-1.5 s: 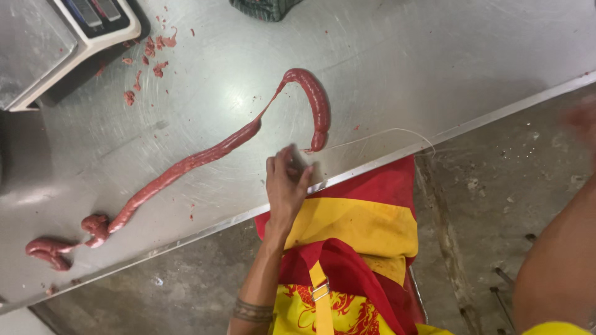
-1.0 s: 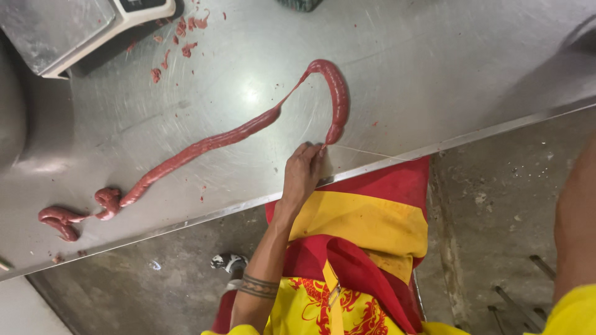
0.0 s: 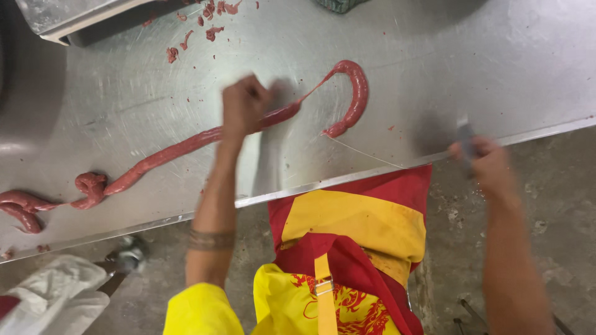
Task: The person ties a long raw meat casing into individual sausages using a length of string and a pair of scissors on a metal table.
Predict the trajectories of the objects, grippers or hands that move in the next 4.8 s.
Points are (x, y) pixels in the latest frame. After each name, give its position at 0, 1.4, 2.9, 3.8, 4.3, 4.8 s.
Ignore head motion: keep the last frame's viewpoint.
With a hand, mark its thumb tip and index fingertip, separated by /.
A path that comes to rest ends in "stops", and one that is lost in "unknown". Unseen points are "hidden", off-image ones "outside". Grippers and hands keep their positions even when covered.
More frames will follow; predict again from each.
long red stuffed sausage casing: (216, 135) (202, 192) (227, 176) (219, 182) (221, 183) (219, 187)
thin white string: (374, 157) (454, 124) hidden (491, 98) (444, 158) (462, 190)
dark-handled scissors: (467, 146) outside stops
left hand: (273, 88)/(263, 95) (279, 166)/(264, 145) (417, 87)/(424, 68) (396, 86)/(408, 44) (399, 76)/(398, 63) (385, 96)/(403, 94)
right hand: (453, 150)/(458, 149) (466, 97)/(455, 86) (463, 79)/(480, 50) (486, 94)/(517, 74) (459, 224)/(457, 211) (519, 271)/(539, 255)

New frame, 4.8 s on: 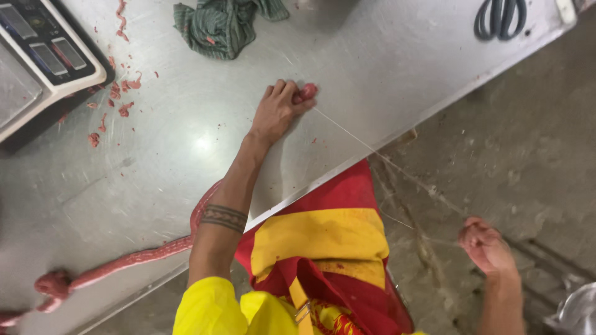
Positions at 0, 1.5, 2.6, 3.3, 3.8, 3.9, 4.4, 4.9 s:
long red stuffed sausage casing: (170, 248) (177, 243) (175, 240) (180, 240) (175, 243) (179, 238) (166, 245) (153, 249)
thin white string: (400, 169) (411, 118) (389, 126) (399, 168) (328, 145) stops
left hand: (300, 107)/(315, 100) (285, 129)/(280, 99) (290, 138)/(278, 106) (293, 135)/(308, 120) (271, 115)/(266, 97) (282, 116)/(279, 105) (276, 125)/(275, 137) (237, 153)/(245, 146)
right hand: (482, 225)/(495, 204) (504, 126)/(517, 109) (474, 118)/(476, 103) (505, 215)/(495, 200) (400, 136)/(409, 112) (334, 119)/(338, 87) (309, 92)/(303, 84) (309, 92)/(303, 79)

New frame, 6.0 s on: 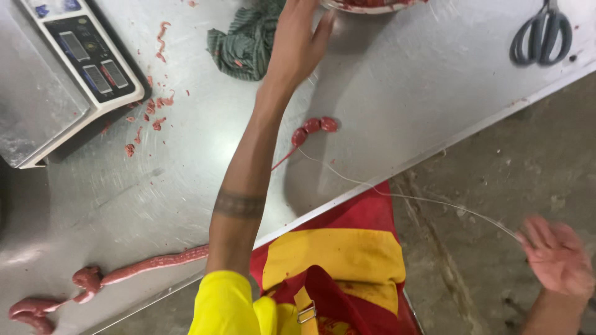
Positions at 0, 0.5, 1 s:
thin white string: (405, 196) (344, 158) (344, 158)
dark-handled scissors: (544, 28) (509, 9) (389, 162)
right hand: (544, 238)/(543, 213) (529, 12)/(538, 8) (396, 161)/(387, 159)

